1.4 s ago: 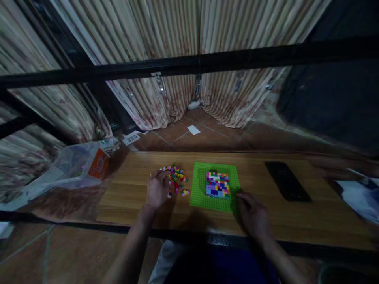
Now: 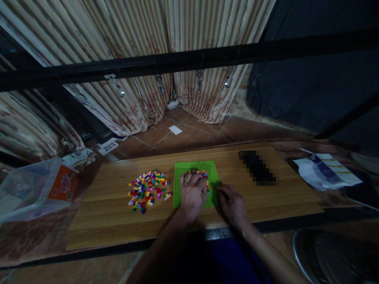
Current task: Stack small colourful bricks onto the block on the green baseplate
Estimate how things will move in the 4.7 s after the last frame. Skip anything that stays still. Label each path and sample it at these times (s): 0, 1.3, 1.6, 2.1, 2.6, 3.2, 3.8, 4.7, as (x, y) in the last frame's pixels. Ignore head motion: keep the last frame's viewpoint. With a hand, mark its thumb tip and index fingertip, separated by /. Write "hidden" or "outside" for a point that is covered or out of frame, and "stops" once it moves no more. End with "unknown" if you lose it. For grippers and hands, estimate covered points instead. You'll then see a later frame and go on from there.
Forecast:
pile of small colourful bricks: (149, 189) (149, 189) (149, 189) (152, 189) (158, 193) (158, 196) stops
left hand: (206, 183)/(208, 185) (209, 196)/(209, 182) (166, 203)/(164, 189) (130, 188)/(131, 181) (140, 180)/(143, 177) (128, 181)/(133, 175) (141, 180)/(146, 173) (138, 182)/(142, 175)
right hand: (221, 192)/(215, 190) (220, 194)/(218, 192) (222, 193)/(222, 190) (154, 174)/(153, 171) (148, 178)/(145, 178) (153, 181)/(152, 177) (152, 180)/(152, 181) (156, 181)/(154, 183)

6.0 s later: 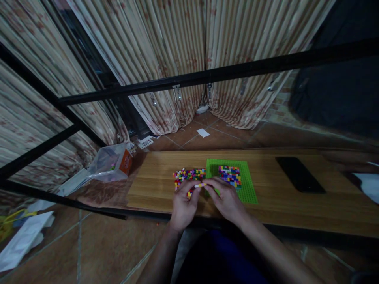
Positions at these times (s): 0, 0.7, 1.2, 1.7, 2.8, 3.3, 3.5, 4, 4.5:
small white and yellow brick piece: (200, 185) (217, 214) (219, 210) (231, 187) (236, 187) (237, 187) (236, 187) (229, 184) (229, 185)
left hand: (200, 188)/(202, 184) (220, 214)/(223, 215) (223, 211)/(226, 213) (237, 189)/(239, 190) (241, 189)/(244, 190) (242, 189)/(245, 191) (242, 189)/(244, 191) (231, 186)/(233, 183) (230, 187)/(233, 187)
right hand: (206, 186)/(200, 185) (224, 213)/(216, 211) (245, 194)/(242, 192) (240, 180)/(239, 179) (240, 176)/(240, 178) (240, 176)/(240, 180) (240, 176)/(240, 179) (245, 184)/(242, 183) (235, 186)/(227, 183)

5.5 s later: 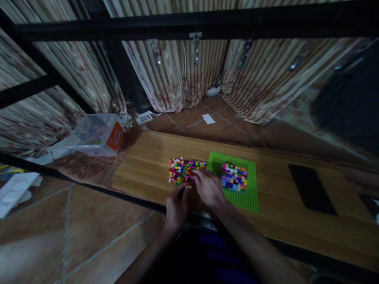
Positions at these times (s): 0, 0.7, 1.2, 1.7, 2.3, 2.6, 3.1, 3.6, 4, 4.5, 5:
left hand: (188, 188)/(190, 184) (200, 189)/(202, 187) (201, 187)/(205, 186) (206, 185)/(211, 182) (242, 194)/(244, 182) (242, 195)/(243, 182) (244, 197)/(245, 182) (243, 197)/(244, 182) (242, 198)/(244, 182) (240, 198)/(242, 181) (237, 197)/(238, 182)
right hand: (196, 175)/(191, 176) (204, 187)/(196, 187) (243, 192)/(236, 186) (245, 184)/(240, 181) (247, 183)/(243, 179) (246, 183)/(241, 181) (247, 183)/(246, 179) (245, 181)/(246, 176) (245, 181)/(245, 177) (244, 182)/(245, 178) (309, 183)/(325, 183)

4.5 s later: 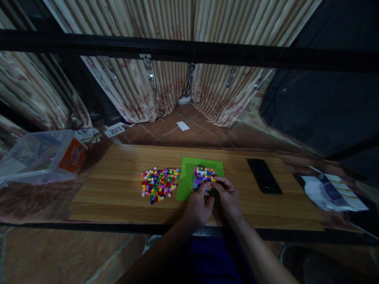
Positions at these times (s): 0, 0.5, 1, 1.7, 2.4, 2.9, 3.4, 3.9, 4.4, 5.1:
small orange brick: hidden hidden hidden hidden (176, 176) (174, 176) (202, 183) (207, 182) stops
left hand: (212, 198)/(212, 182) (209, 198)/(210, 184) (211, 201)/(213, 185) (174, 177)/(179, 173) (173, 181)/(177, 178) (174, 177)/(179, 177) (202, 183)/(206, 183) (206, 183)/(209, 183) (207, 183)/(212, 183) (206, 185)/(210, 178)
right hand: (213, 183)/(214, 179) (261, 173)/(272, 171) (228, 176)/(233, 169) (206, 184)/(208, 173) (206, 184)/(208, 173) (206, 184)/(208, 173) (209, 184)/(208, 174) (211, 186)/(207, 180) stops

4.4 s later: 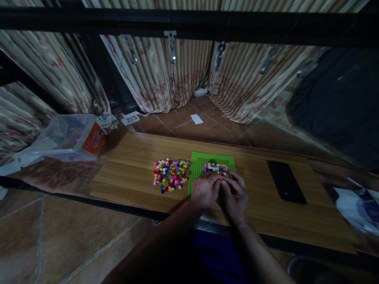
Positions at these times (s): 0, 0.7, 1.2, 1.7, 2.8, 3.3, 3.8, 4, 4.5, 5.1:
left hand: (220, 180)/(225, 181) (219, 182)/(223, 176) (219, 183)/(223, 176) (219, 183)/(224, 175) (224, 179)/(224, 180) (222, 180)/(224, 177) (222, 180)/(224, 177) (222, 180)/(224, 176) (185, 182)/(189, 178) (184, 181)/(185, 178)
right hand: (224, 183)/(221, 178) (224, 183)/(221, 178) (226, 181)/(225, 176) (227, 181)/(226, 175) (228, 181)/(226, 176) (226, 178)/(227, 173) (225, 178)/(226, 173) (225, 176)/(226, 173) (233, 181)/(232, 177) (228, 182)/(229, 179)

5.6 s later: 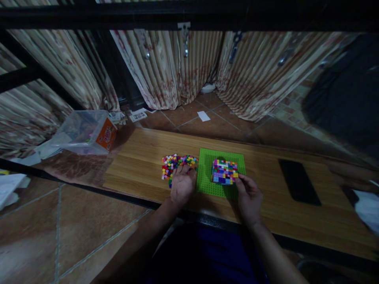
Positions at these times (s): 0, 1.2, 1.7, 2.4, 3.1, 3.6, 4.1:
left hand: (195, 175)/(195, 177) (232, 177)/(233, 179) (229, 177)/(231, 179) (228, 176)/(231, 175) (227, 176)/(229, 169) (191, 179)/(193, 173) (197, 173)/(199, 167)
right hand: (237, 180)/(237, 176) (237, 179)/(236, 176) (237, 179)/(236, 175) (232, 174)/(235, 170) (231, 173)/(234, 168) (235, 175)/(236, 172) (236, 177)/(236, 173)

